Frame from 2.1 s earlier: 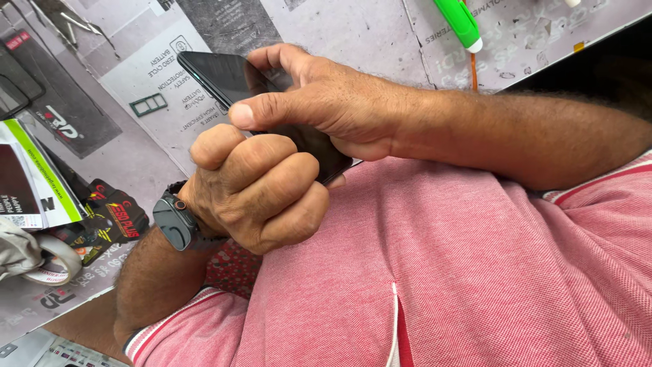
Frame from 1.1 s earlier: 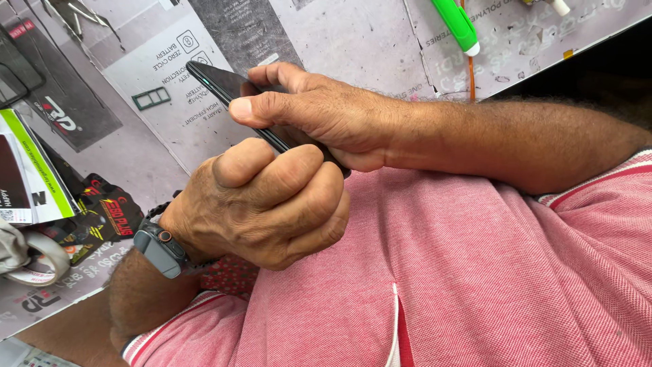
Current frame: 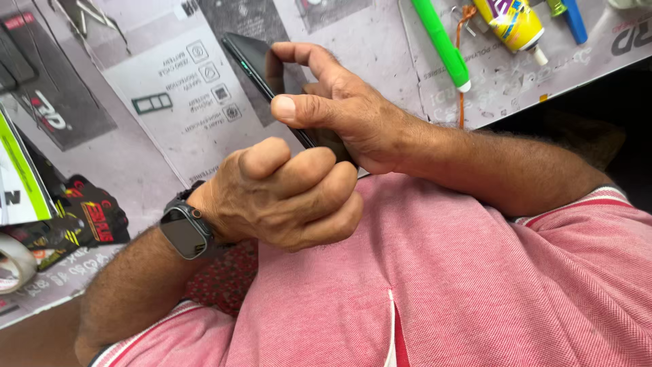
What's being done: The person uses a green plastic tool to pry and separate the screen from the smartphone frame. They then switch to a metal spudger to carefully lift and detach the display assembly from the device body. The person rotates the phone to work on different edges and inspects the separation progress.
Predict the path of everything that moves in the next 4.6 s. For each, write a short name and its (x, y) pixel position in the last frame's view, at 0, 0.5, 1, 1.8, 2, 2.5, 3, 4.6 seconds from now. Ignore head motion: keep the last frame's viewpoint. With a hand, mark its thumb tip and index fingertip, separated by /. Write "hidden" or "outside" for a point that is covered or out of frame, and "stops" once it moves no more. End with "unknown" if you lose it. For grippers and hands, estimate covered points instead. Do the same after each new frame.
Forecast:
black smartphone: (287, 97) (294, 108) (307, 109) (311, 129) (310, 131) (307, 131) (306, 140) (305, 115)
left hand: (344, 205)/(348, 199) (332, 187)/(338, 183) (330, 182)/(340, 174) (296, 143)/(314, 158) (299, 144)/(314, 158) (297, 144)/(304, 157) (302, 128)/(260, 119) (241, 99)/(225, 98)
right hand: (289, 105)/(270, 62) (294, 112)/(268, 64) (311, 103)/(273, 66) (315, 109)/(271, 60) (311, 112)/(268, 61) (310, 123)/(272, 58) (309, 129)/(269, 81) (458, 88)/(478, 71)

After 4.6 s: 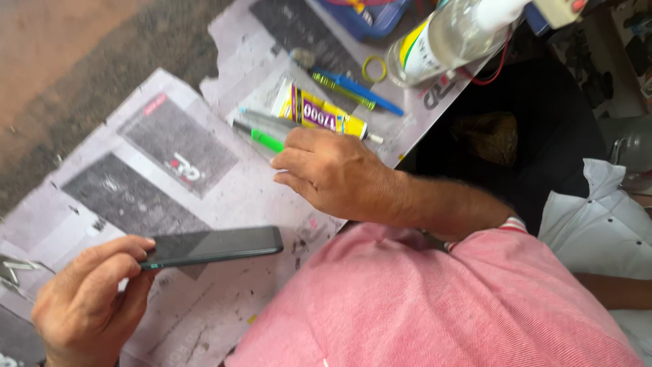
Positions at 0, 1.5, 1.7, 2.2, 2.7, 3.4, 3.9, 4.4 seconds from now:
black smartphone: (202, 248) (177, 230) (176, 230) (180, 232) (174, 235) (159, 224) (173, 220) (197, 236)
flat metal prying blade: hidden hidden hidden hidden hidden hidden (195, 175) (161, 145)
left hand: (149, 259)/(130, 264) (130, 246)/(104, 246) (131, 249)/(103, 248) (131, 252)/(106, 245) (127, 248)/(96, 247) (119, 229)/(80, 236) (138, 224)/(102, 226) (166, 238)/(137, 246)
right hand: (278, 187)/(280, 174) outside outside outside outside outside (226, 176)/(142, 116) (162, 159)/(160, 148)

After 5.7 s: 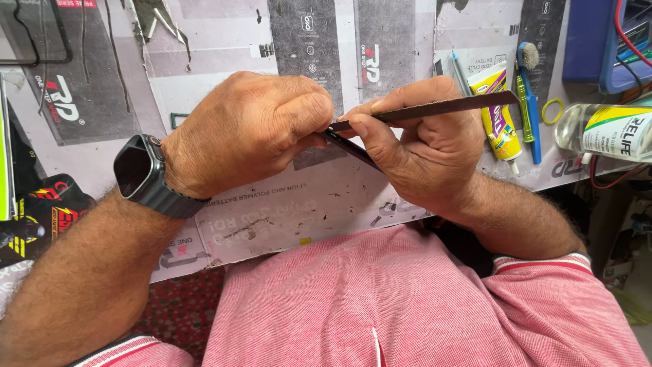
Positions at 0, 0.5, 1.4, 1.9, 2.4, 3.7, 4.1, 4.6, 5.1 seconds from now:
black smartphone: (344, 145) (347, 144) (355, 144) (353, 154) (351, 160) (352, 159) (348, 166) stops
flat metal prying blade: (428, 109) (414, 135) (436, 141) (430, 151) (435, 154) (430, 192) (429, 201) (444, 169) (442, 188)
left hand: (326, 141)/(322, 123) (326, 146)/(318, 123) (326, 145)/(315, 124) (321, 141)/(316, 127) (321, 162)/(321, 136) (328, 148)/(343, 143) (340, 146)/(343, 147) (327, 145)/(337, 146) (327, 147)/(337, 147)
right hand: (360, 126)/(381, 104) (348, 139)/(366, 123) (367, 142)/(386, 134) (365, 153)/(382, 142) (362, 159)/(378, 148) (368, 158)/(375, 156) (369, 165)/(373, 164) (380, 171)/(393, 164) (386, 173)/(390, 170)

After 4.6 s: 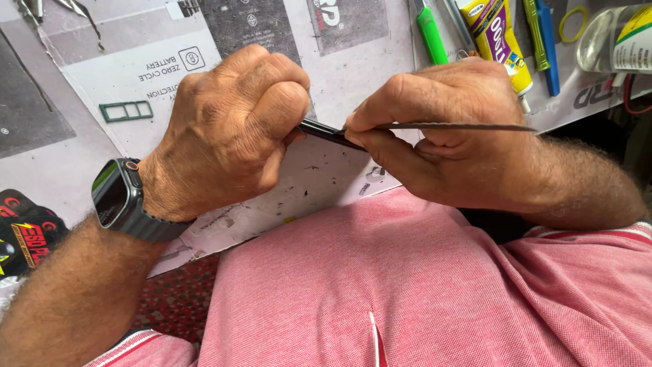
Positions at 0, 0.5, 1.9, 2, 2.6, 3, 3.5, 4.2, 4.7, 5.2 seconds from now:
black smartphone: (324, 131) (324, 131) (346, 139) stops
flat metal prying blade: (438, 126) (435, 152) (449, 136) (453, 147) (454, 186) (464, 149) (463, 183) (464, 171) (474, 200) (474, 171)
left hand: (291, 108)/(292, 110) (293, 110)/(294, 112) (318, 115)/(324, 124) (319, 116)/(322, 127) (316, 114)/(321, 129) (312, 118)/(313, 125) (308, 119)/(316, 125) (301, 115)/(310, 124) (307, 120)/(313, 125) (305, 115)/(310, 126)
right hand: (355, 136)/(365, 127) (362, 138)/(362, 136) (375, 144)/(385, 133) (378, 145)/(387, 135) (385, 157)/(381, 140) (389, 143)/(397, 137) (395, 159)/(395, 146) (403, 150)/(407, 146) (416, 172)/(408, 147) (407, 151)/(411, 146)

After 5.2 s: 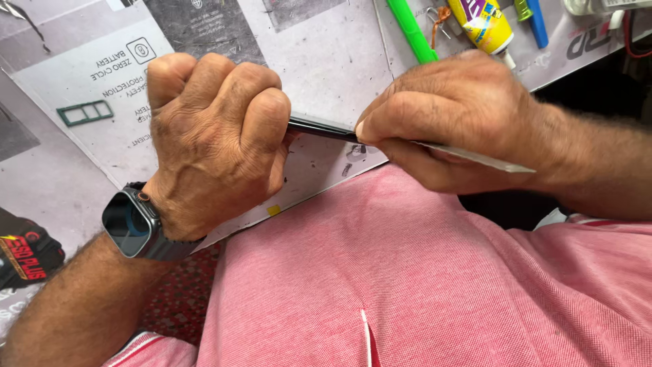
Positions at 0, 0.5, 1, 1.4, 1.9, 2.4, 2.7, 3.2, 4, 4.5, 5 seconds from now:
black smartphone: (311, 125) (305, 123) (297, 34) (312, 52) (309, 67) (296, 107) (291, 107) (277, 100) (294, 110) (276, 100) (277, 99)
flat metal prying blade: (448, 151) (437, 174) (533, 78) (362, 69) (401, 74) (377, 151) (377, 156) (378, 168) (372, 162) (378, 152) (381, 100)
left hand: (268, 107)/(269, 119) (266, 112)/(267, 119) (298, 114)/(279, 118) (294, 115)/(269, 46) (232, 76)/(224, 45) (265, 87)/(268, 97) (267, 94)/(255, 99) (252, 102)/(217, 84) (263, 97)/(267, 101) (331, 118)/(339, 102) (343, 114)/(350, 102)
right hand: (375, 135)/(374, 129) (375, 153)/(368, 151) (431, 122)/(419, 113) (377, 86)/(358, 27) (385, 88)/(379, 56) (341, 146)/(353, 113) (341, 149)/(354, 114) (341, 141)/(352, 118) (336, 142)/(351, 113) (338, 139)/(357, 107) (347, 140)/(346, 94)

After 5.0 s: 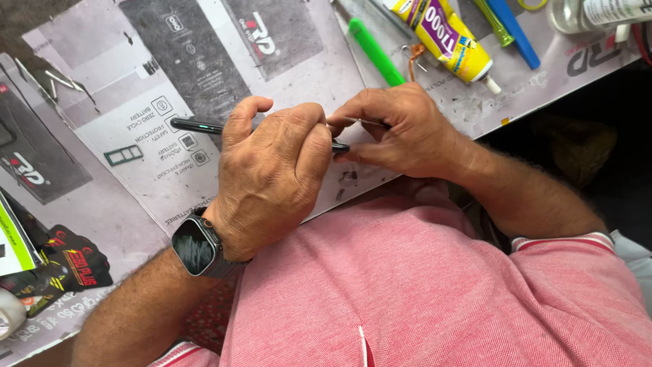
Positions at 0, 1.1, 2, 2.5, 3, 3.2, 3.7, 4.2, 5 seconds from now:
black smartphone: (260, 135) (253, 130) (298, 145) (292, 143) (292, 142) (289, 139) (284, 136) (288, 133) (291, 134)
flat metal prying blade: (369, 122) (425, 109) (391, 178) (390, 190) (378, 212) (373, 209) (373, 199) (370, 202) (368, 205)
left hand: (321, 141)/(323, 131) (308, 137)/(315, 134) (313, 156)/(283, 175) (318, 171)/(259, 166) (320, 163)/(281, 174) (315, 158)/(286, 172) (308, 149)/(304, 167) (357, 171)/(303, 165) (353, 175)/(310, 174)
right hand: (340, 160)/(334, 120) (360, 136)/(361, 114) (346, 176)/(344, 147) (335, 165)/(340, 136) (339, 166)/(333, 141) (339, 165)/(330, 139) (334, 156)/(330, 135) (329, 162)/(326, 134) (327, 171)/(325, 133)

